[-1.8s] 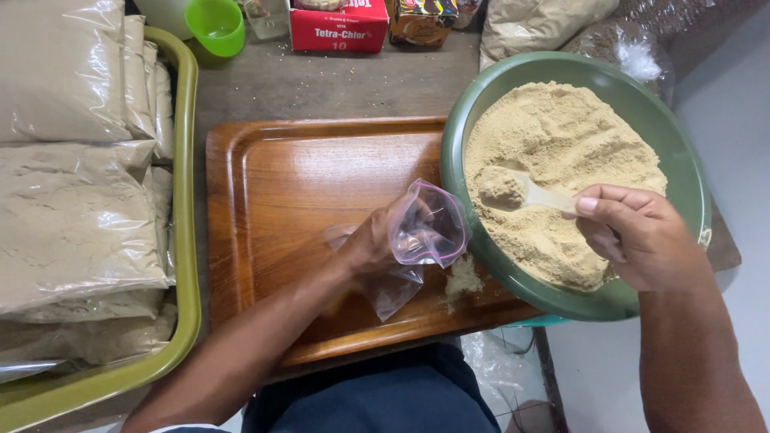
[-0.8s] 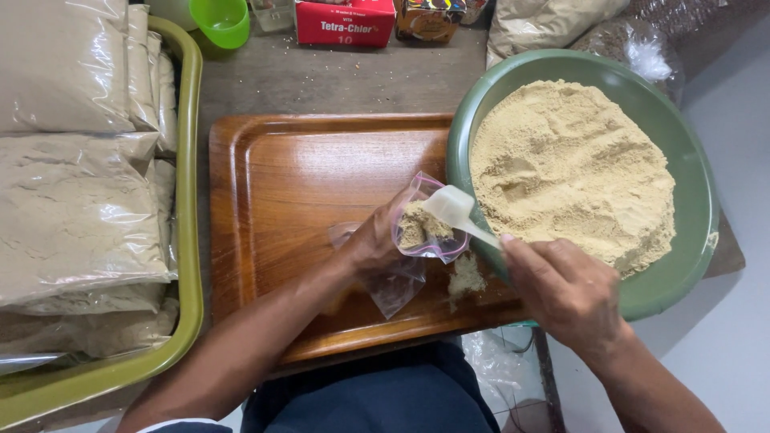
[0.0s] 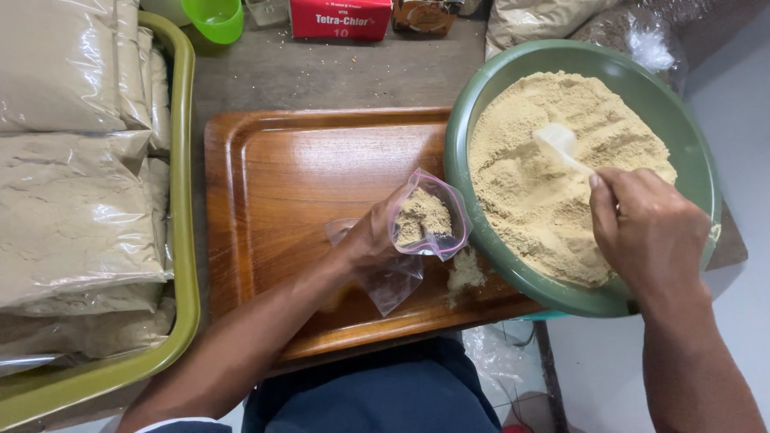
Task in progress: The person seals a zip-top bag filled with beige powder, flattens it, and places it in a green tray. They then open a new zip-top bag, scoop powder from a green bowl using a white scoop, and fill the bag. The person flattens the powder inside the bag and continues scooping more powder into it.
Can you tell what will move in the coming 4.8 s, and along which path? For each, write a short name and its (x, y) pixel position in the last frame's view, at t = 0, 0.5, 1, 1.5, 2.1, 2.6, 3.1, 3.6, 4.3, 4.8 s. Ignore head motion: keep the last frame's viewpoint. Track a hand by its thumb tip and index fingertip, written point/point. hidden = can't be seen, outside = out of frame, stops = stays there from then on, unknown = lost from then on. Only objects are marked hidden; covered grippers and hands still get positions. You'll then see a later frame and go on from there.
white plastic scoop: (570, 159) (540, 185) (553, 176) (573, 164) (468, 192) (467, 197) (471, 216) (493, 198) (589, 254) (623, 192)
clear zip-top bag with pink seal: (411, 237) (412, 233) (423, 212) (418, 214) (418, 221) (414, 220) stops
left hand: (430, 247)/(417, 175) (435, 248)/(425, 172) (453, 214)/(447, 162) (444, 210)/(438, 173) (443, 223)/(448, 159) (438, 226)/(441, 156) (439, 226)/(440, 179) (435, 223)/(438, 179) (439, 218)/(440, 180) (432, 221)/(434, 181)
right hand: (591, 177)/(595, 175) (573, 186)/(562, 201) (597, 178)/(589, 192) (621, 169)/(624, 186) (509, 199)/(497, 196) (517, 228)/(502, 220) (524, 238)/(514, 225) (545, 227)/(539, 209) (645, 259)/(635, 245) (657, 206)/(657, 199)

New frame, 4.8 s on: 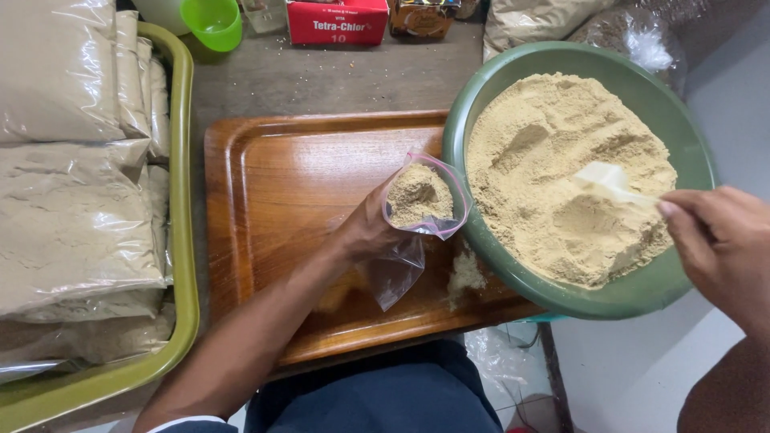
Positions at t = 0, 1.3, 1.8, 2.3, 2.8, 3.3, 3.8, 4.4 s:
white plastic scoop: (623, 192) (517, 167) (514, 196) (538, 234) (569, 186) (543, 193) (553, 186) (501, 185)
right hand: (658, 206)/(658, 199) (536, 193)/(531, 179) (543, 233)/(533, 215) (585, 259)/(564, 246) (598, 205)/(596, 196) (575, 198)/(562, 208) (599, 190)/(587, 193) (556, 187)/(536, 195)

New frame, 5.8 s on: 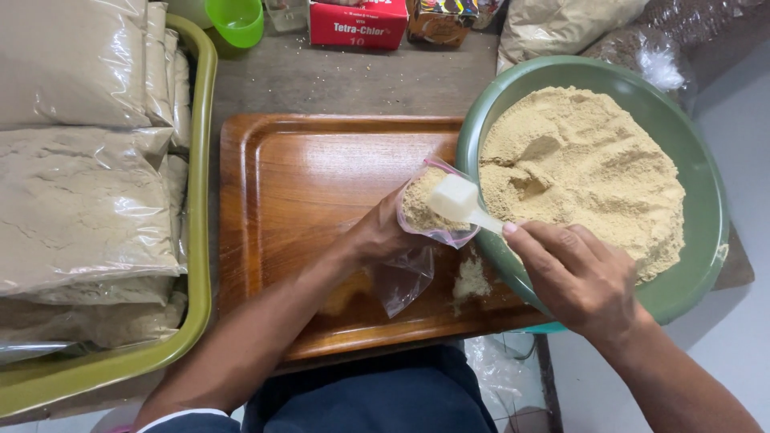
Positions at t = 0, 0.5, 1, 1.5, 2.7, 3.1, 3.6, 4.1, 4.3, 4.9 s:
white plastic scoop: (475, 214) (537, 186) (554, 204) (552, 220) (529, 192) (471, 201) (473, 207) (458, 221) (461, 223) (500, 203)
left hand: (446, 245)/(455, 188) (444, 244)/(450, 182) (442, 243)/(450, 184) (445, 242)/(452, 188) (446, 242)/(455, 189) (455, 242)/(460, 194) (455, 241)/(460, 184) (457, 232)/(465, 195) (457, 239)/(463, 196) (449, 232)/(458, 188)
right hand: (516, 238)/(507, 231) (585, 216)/(586, 200) (594, 214)/(584, 214) (583, 233)/(573, 229) (586, 192)/(565, 194) (504, 229)/(503, 218) (497, 243)/(499, 228) (498, 254)/(482, 241) (508, 254)/(490, 243) (543, 243)/(541, 224)

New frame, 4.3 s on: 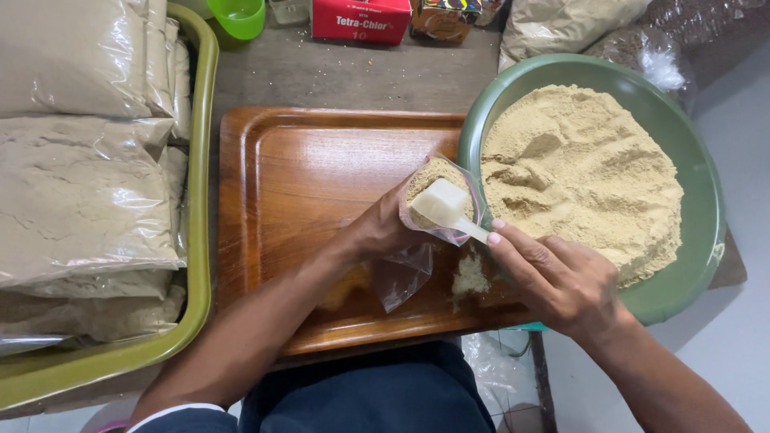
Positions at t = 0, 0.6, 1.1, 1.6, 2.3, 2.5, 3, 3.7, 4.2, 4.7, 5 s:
white plastic scoop: (461, 221) (501, 201) (570, 191) (543, 204) (499, 196) (476, 202) (483, 203) (488, 213) (467, 236) (480, 230) (460, 225)
left hand: (457, 238)/(463, 194) (448, 231)/(457, 187) (449, 237)/(458, 188) (449, 241)/(457, 189) (450, 242)/(457, 175) (449, 225)/(451, 154) (452, 236)/(457, 170) (451, 228)/(462, 180) (443, 216)/(459, 185) (451, 227)/(464, 179) (448, 251)/(457, 191)
right hand: (507, 252)/(490, 241) (543, 242)/(541, 223) (592, 208)/(592, 201) (585, 204)/(571, 212) (548, 219)/(537, 205) (510, 233)/(506, 224) (521, 237)/(510, 228) (528, 250)/(521, 242) (508, 267)/(497, 255) (524, 263)/(521, 246) (506, 248)/(485, 241)

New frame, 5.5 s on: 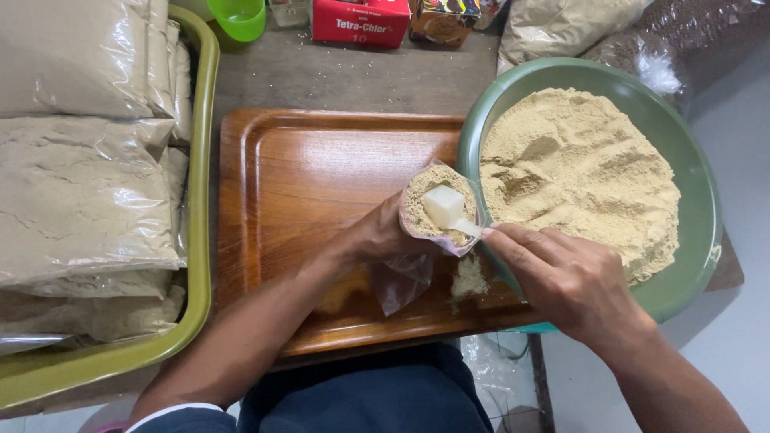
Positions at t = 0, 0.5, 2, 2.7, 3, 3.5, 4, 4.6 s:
white plastic scoop: (461, 221) (473, 213) (476, 211) (536, 222) (537, 235) stops
clear zip-top bag with pink seal: (422, 231) (422, 232) (422, 232) (422, 229) (414, 214) (391, 195) (383, 202) (375, 217)
left hand: (447, 255)/(454, 192) (447, 245)/(460, 186) (448, 252)/(459, 189) (443, 255)/(448, 168) (433, 236)/(434, 154) (424, 218)/(415, 136) (348, 162)/(411, 135) (392, 157)/(417, 177)
right hand: (505, 243)/(485, 239) (520, 237)/(509, 228) (518, 241)/(519, 227) (566, 234)/(567, 222) (456, 299)/(453, 267) (410, 221)/(429, 189) (415, 214)/(417, 212) (417, 226)/(417, 225)

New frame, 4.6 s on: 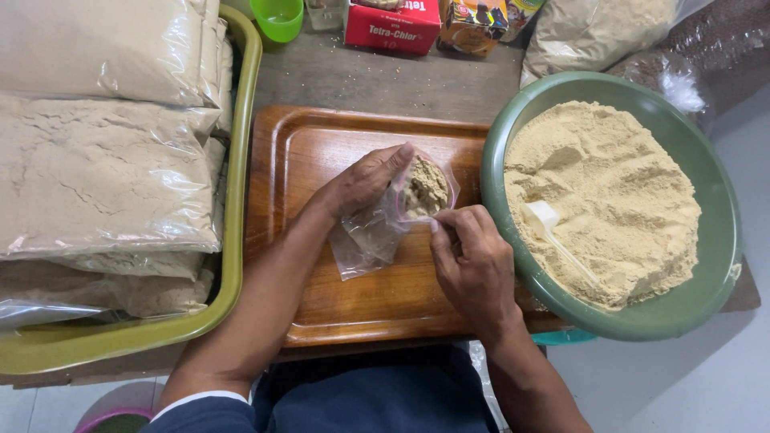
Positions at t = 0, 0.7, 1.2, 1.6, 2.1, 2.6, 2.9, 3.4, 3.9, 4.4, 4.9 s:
left hand: (415, 153)/(437, 175) (405, 131)/(429, 165) (418, 150)/(416, 185) (419, 142)/(416, 178) (328, 189)/(326, 182) (302, 176)/(316, 171) (370, 185)/(359, 163) (395, 220)/(373, 174) (379, 277)/(367, 178) (359, 264)/(363, 204) (362, 277)/(335, 213)
right hand: (436, 221)/(435, 220) (430, 233)/(430, 232) (434, 229)/(436, 239) (424, 238)/(429, 250) (429, 238)/(432, 257) (438, 253)/(438, 265) (435, 244)/(439, 266) (437, 246)/(437, 262) (451, 241)/(447, 253) (459, 238)/(458, 252) (468, 220)/(467, 235)

